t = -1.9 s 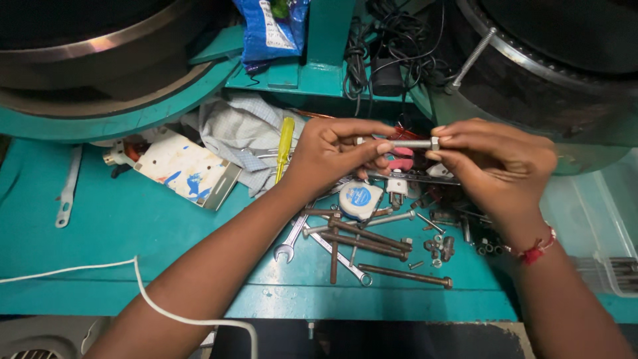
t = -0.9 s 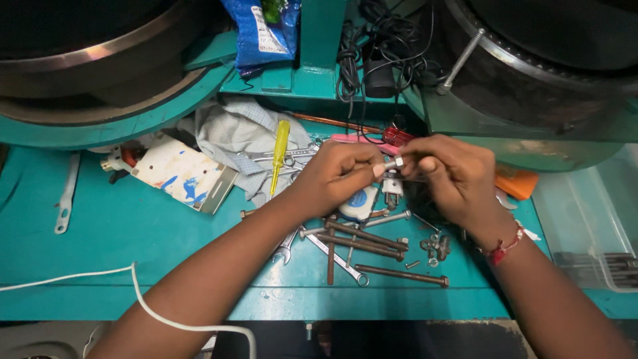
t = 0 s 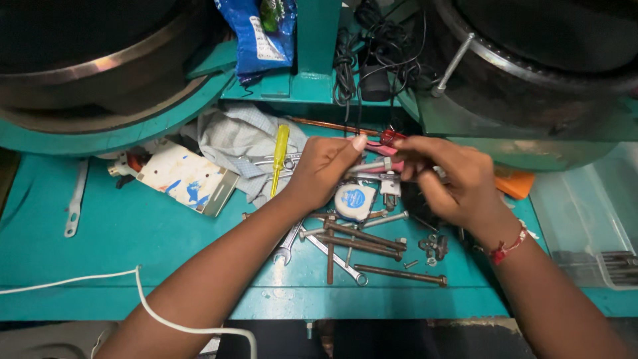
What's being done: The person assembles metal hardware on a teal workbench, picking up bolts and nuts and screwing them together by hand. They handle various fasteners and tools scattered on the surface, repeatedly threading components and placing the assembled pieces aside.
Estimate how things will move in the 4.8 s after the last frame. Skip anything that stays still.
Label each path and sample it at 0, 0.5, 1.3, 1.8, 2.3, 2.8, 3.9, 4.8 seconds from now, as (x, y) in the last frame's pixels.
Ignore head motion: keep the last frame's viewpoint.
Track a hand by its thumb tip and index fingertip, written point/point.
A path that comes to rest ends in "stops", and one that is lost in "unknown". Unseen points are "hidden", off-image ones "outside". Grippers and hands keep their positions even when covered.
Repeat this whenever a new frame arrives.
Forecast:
silver hex nut: (387, 164) (384, 158) (377, 159) (372, 158) (373, 163) (372, 169) (366, 169) (363, 169)
left hand: (361, 140)/(349, 170) (369, 145)/(344, 165) (366, 144)/(341, 165) (358, 130)/(338, 166) (350, 129)/(347, 168) (343, 127)/(341, 173) (348, 127)/(344, 173) (356, 135)/(348, 169)
right hand: (425, 164)/(401, 146) (412, 175)/(392, 157) (407, 180)/(382, 162) (409, 174)/(385, 160) (410, 174)/(385, 145) (406, 180)/(382, 163) (400, 181)/(388, 173) (403, 182)/(371, 150)

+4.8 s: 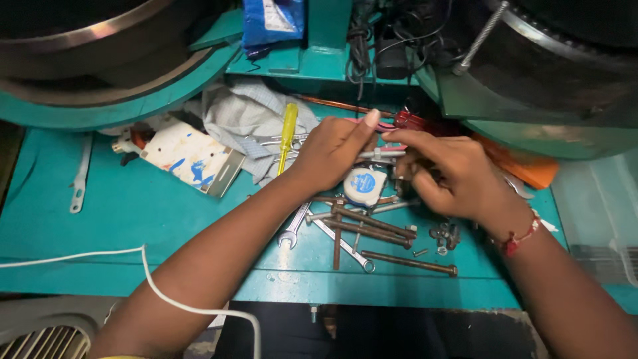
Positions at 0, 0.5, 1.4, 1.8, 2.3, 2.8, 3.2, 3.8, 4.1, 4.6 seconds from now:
silver hex bolt: (374, 155) (374, 141) (391, 135) (401, 140) (396, 134) (393, 136) (389, 140) (392, 145) (393, 145) (388, 141)
silver hex nut: (378, 155) (385, 140) (393, 146) (396, 147) (395, 141) (390, 141) (389, 143) (392, 149) (393, 148) (390, 144)
left hand: (373, 117)/(362, 154) (390, 154)/(370, 151) (388, 158)/(391, 138) (392, 156)/(399, 143) (388, 148)/(395, 136) (385, 152)/(390, 137) (384, 149)/(389, 138) (384, 156)/(387, 147) (385, 154)/(392, 146) (383, 153)/(392, 139)
right hand: (420, 169)/(389, 134) (408, 146)/(403, 135) (401, 157)/(398, 145) (398, 167)/(400, 104) (397, 159)/(405, 98) (389, 156)/(386, 118) (389, 163)/(386, 122) (385, 173)/(380, 159) (393, 166)/(380, 158) (387, 168)/(389, 150)

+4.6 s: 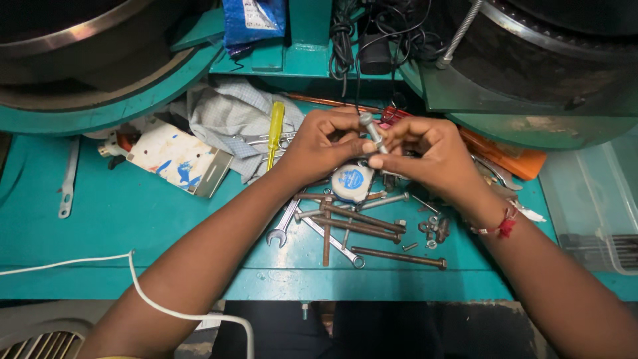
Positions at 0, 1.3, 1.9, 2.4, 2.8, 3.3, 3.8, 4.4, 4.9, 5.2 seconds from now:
right hand: (375, 163)/(377, 145) (383, 156)/(371, 142) (381, 164)/(379, 133) (384, 150)/(376, 135) (381, 154)/(372, 142) (375, 167)/(380, 144) (381, 149)/(377, 144) (379, 157)/(369, 165) (378, 157)/(367, 156) (380, 156)/(364, 162)

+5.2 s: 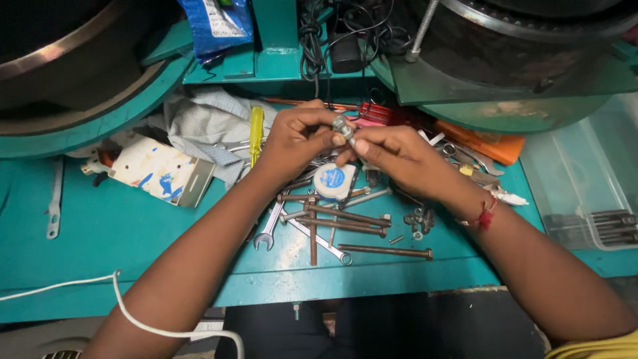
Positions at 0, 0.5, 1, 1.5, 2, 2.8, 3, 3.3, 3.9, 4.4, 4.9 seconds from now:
right hand: (359, 152)/(344, 160) (356, 150)/(342, 152) (348, 160)/(348, 143) (352, 165)/(347, 133) (350, 169)/(342, 144) (348, 167)/(341, 144) (350, 162)/(340, 146) (349, 160)/(347, 142) (350, 154)/(337, 148) (348, 161)/(345, 142) (351, 160)/(345, 153)

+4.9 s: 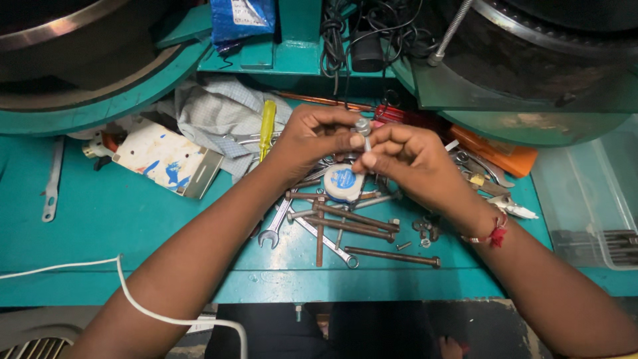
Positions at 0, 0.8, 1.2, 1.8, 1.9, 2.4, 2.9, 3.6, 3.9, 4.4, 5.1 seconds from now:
silver hex bolt: (367, 141) (367, 145) (371, 161) (371, 154) (372, 153) (373, 150) (370, 176) (376, 158) (377, 158) (380, 171) (424, 125)
silver hex nut: (365, 130) (364, 136) (364, 154) (366, 149) (367, 149) (369, 145) (366, 166) (373, 149) (375, 148) (376, 149) (389, 138)
left hand: (357, 140)/(365, 125) (358, 148)/(367, 131) (360, 169)/(380, 151) (367, 162)/(374, 145) (370, 163)/(376, 145) (372, 155)/(374, 149) (364, 175)/(380, 169) (376, 164)/(390, 143) (370, 156)/(392, 140) (368, 154)/(383, 144) (380, 158)/(380, 132)
right hand: (368, 158)/(361, 151) (367, 163)/(357, 161) (384, 156)/(374, 183) (370, 165)/(364, 166) (373, 164)/(357, 143) (371, 158)/(359, 144) (383, 184)/(384, 218) (379, 168)/(384, 196) (387, 162)/(390, 191) (393, 153)/(388, 196) (423, 131)/(422, 116)

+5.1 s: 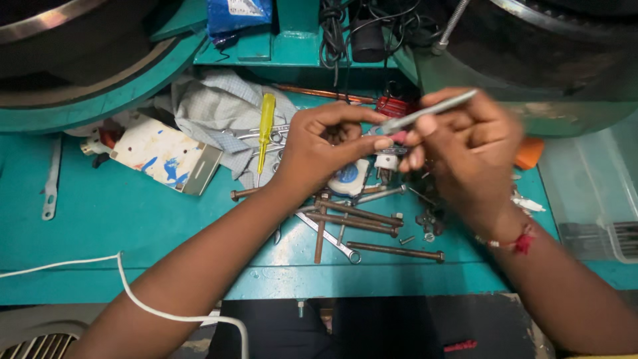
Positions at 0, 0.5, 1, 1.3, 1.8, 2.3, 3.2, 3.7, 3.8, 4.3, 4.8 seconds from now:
silver hex bolt: (427, 112) (473, 50) (482, 38) (473, 32) (464, 28) (464, 34) stops
silver hex nut: (390, 127) (459, 52) (465, 48) (451, 48) (446, 51) (451, 50) stops
silver hex bolt: (382, 194) (382, 194) (382, 194) (382, 194) (382, 194) (382, 194) (382, 194) (382, 194) (382, 194) (384, 182) (394, 156)
left hand: (381, 148)/(380, 121) (382, 150)/(392, 133) (385, 152)/(392, 135) (387, 152)/(395, 135) (388, 151)/(394, 136) (382, 154)/(393, 137) (344, 136)/(356, 122) (360, 137)/(352, 129) (362, 132)/(350, 133) (345, 91)/(342, 110) (390, 173)/(384, 159)
right hand: (425, 119)/(424, 103) (487, 72)/(486, 45) (492, 67)/(522, 28) (480, 56)/(512, 21) (486, 57)/(496, 15) (493, 57)/(503, 5) (360, 173)/(344, 139) (379, 168)/(374, 154) (387, 182)/(391, 171) (402, 174)/(400, 161) (407, 159)/(398, 130)

